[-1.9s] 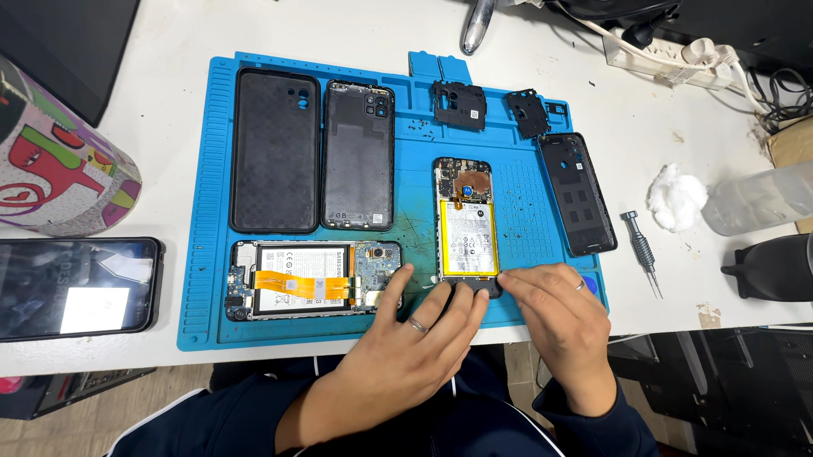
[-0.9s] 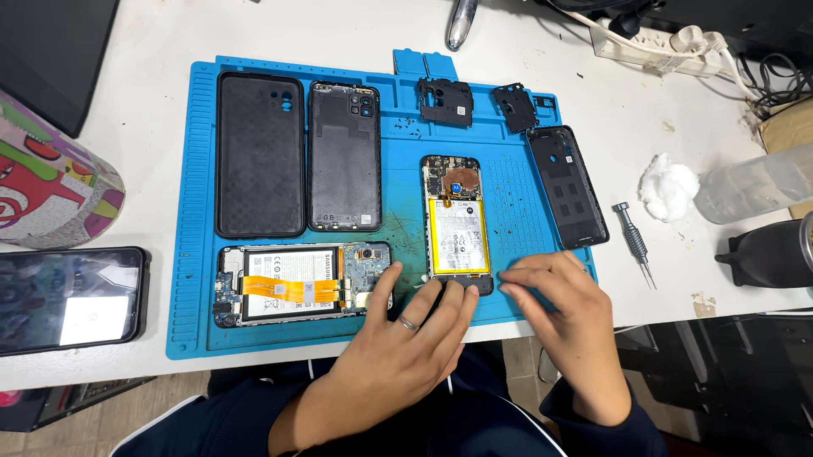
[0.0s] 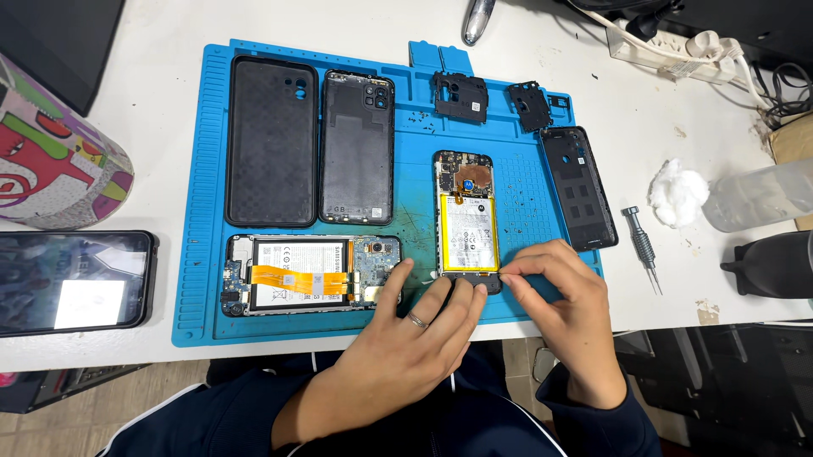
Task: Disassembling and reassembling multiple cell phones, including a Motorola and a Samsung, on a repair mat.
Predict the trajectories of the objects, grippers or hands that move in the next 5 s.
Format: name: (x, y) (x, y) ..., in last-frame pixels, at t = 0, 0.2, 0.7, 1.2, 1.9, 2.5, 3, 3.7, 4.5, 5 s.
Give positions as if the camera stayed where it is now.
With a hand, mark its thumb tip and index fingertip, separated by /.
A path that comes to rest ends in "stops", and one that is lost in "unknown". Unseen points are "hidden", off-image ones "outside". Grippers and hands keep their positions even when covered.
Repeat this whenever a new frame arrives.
gray metal precision screwdriver: (642, 245) (642, 245) (642, 245) (642, 245) (642, 245) (642, 245) (642, 245) (686, 227) (565, 262) (560, 261)
left hand: (471, 335)/(481, 288) (471, 334)/(479, 288) (469, 334)/(480, 290) (470, 332)/(480, 290) (470, 334)/(481, 287) (471, 335)/(481, 288) (473, 331)/(485, 289) (476, 346)/(487, 292) (483, 330)/(498, 285) (482, 328)/(497, 285)
right hand: (508, 275)/(506, 277) (509, 275)/(506, 277) (508, 277)/(506, 277) (505, 279)/(504, 277) (507, 283)/(505, 277) (511, 287)/(501, 278) (534, 279)/(525, 274) (677, 231)/(702, 226) (582, 262)/(572, 251) (573, 260)/(564, 251)

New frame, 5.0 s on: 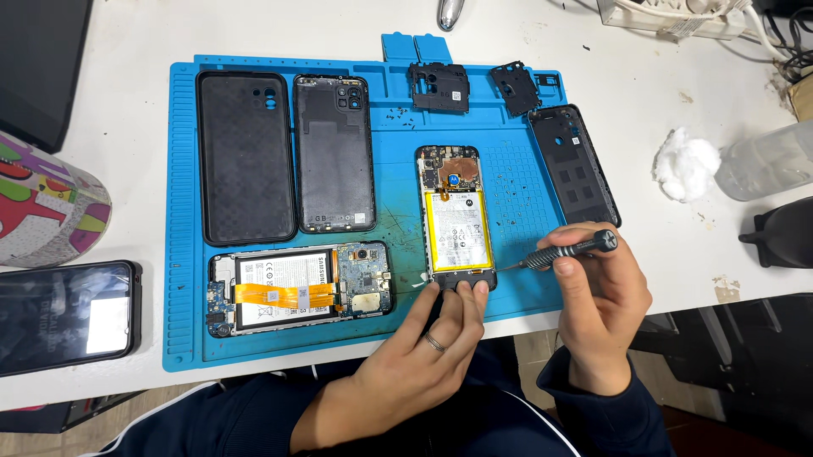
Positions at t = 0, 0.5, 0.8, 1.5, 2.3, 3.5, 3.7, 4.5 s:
gray metal precision screwdriver: (553, 255) (546, 256) (527, 249) (380, 282) (550, 259) (549, 254) (544, 252) (527, 256)
left hand: (472, 333)/(486, 286) (468, 330)/(483, 286) (465, 335)/(479, 286) (459, 343)/(471, 311) (460, 334)/(482, 289) stops
right hand: (565, 254)/(556, 244) (534, 253)/(549, 250) (556, 237)/(509, 229) (403, 281)/(376, 271) (558, 259)/(545, 247) (533, 238)/(556, 245) (558, 245)/(535, 243) (528, 254)/(552, 241)

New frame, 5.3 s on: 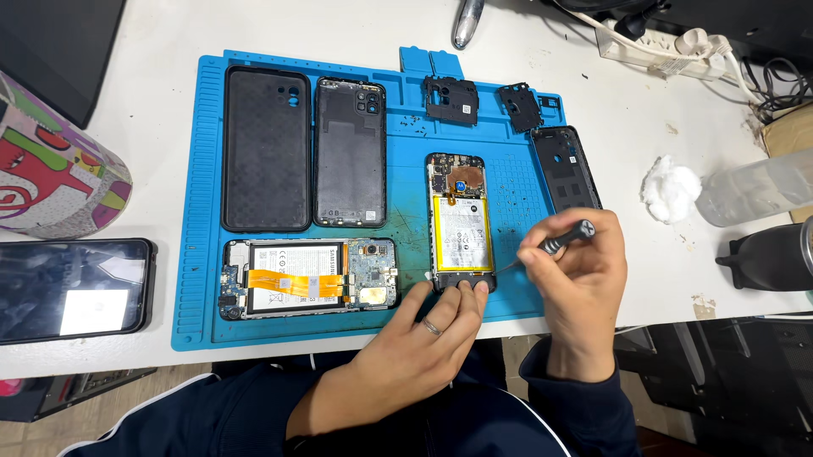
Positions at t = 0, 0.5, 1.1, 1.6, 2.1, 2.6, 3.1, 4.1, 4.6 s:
gray metal precision screwdriver: (542, 249) (540, 257) (528, 269) (534, 264) (537, 258) (531, 260) (527, 273) (546, 257) (533, 263)
right hand: (522, 247)/(556, 229) (538, 246)/(556, 236) (535, 271)/(533, 260) (532, 256)/(559, 260) (530, 259)/(546, 247) (555, 254)/(530, 248) (535, 271)/(533, 265) (522, 256)/(545, 252) (534, 265)/(549, 264)

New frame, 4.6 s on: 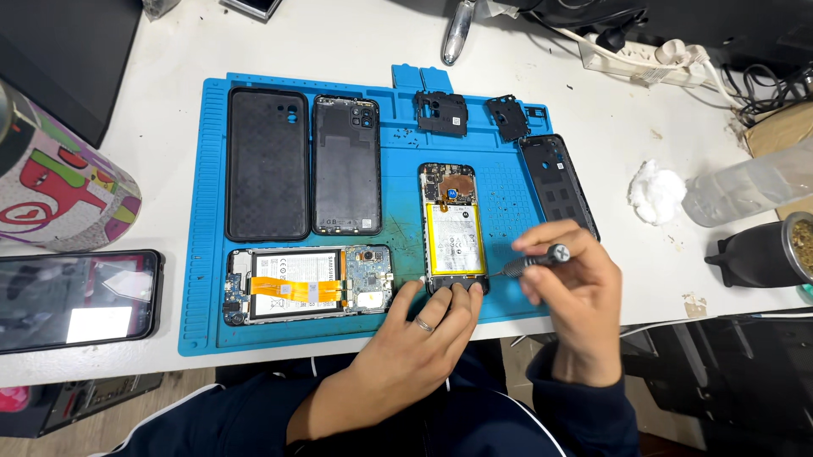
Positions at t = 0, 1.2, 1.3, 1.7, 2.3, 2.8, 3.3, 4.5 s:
gray metal precision screwdriver: (525, 264) (540, 262) (535, 264) (534, 267) (562, 261) (548, 264) (543, 264) (528, 258)
right hand: (525, 265)/(539, 264) (555, 253)/(549, 252) (550, 255)/(543, 253) (548, 256)/(540, 255) (585, 253)/(571, 250) (567, 256)/(552, 254) (558, 255)/(546, 254) (539, 252)/(535, 249)

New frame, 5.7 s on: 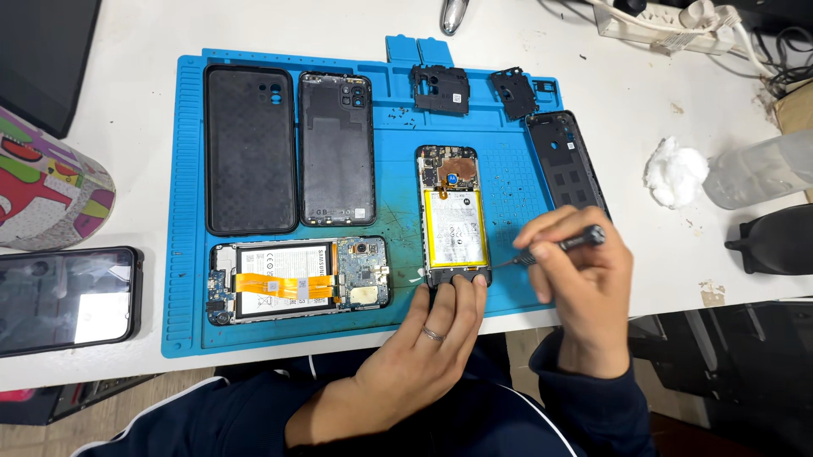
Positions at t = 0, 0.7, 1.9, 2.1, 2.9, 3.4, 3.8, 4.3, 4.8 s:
gray metal precision screwdriver: (544, 251) (539, 244) (513, 266) (515, 265) (521, 266) (530, 258) (566, 244) (580, 199) (567, 192)
right hand: (537, 239)/(548, 248) (517, 242)/(536, 229) (497, 269)/(491, 262) (498, 265)/(495, 266) (516, 263)/(499, 273) (509, 260)/(504, 253) (568, 237)/(559, 247) (581, 210)/(558, 195) (534, 195)/(529, 195)

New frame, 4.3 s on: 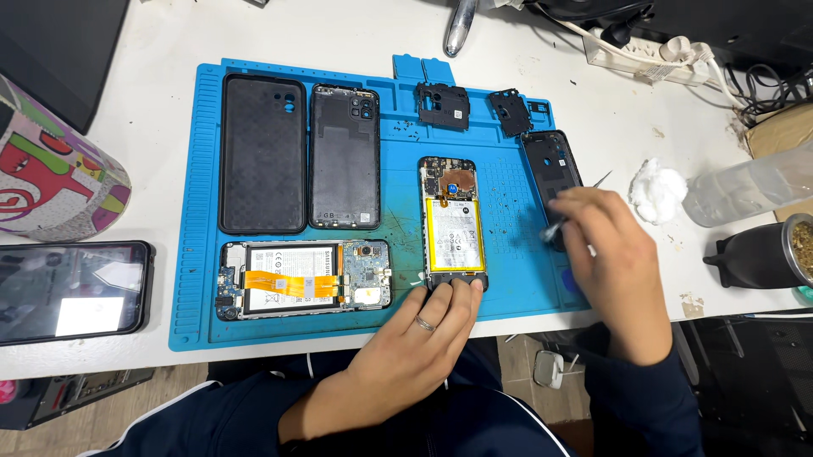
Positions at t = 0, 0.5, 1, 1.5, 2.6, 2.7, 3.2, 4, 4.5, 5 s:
gray metal precision screwdriver: (573, 209) (560, 203) (551, 207) (524, 264) (521, 272) (521, 272) (520, 272) (518, 273) (520, 284) (523, 274)
right hand: (574, 220)/(553, 205) (530, 205)/(525, 205) (531, 208)/(532, 210) (492, 272)/(493, 272) (494, 272)/(490, 272) (494, 272)/(491, 272) (494, 271)/(491, 271) (500, 265)/(497, 273) (492, 267)/(496, 268) (499, 269)/(495, 266)

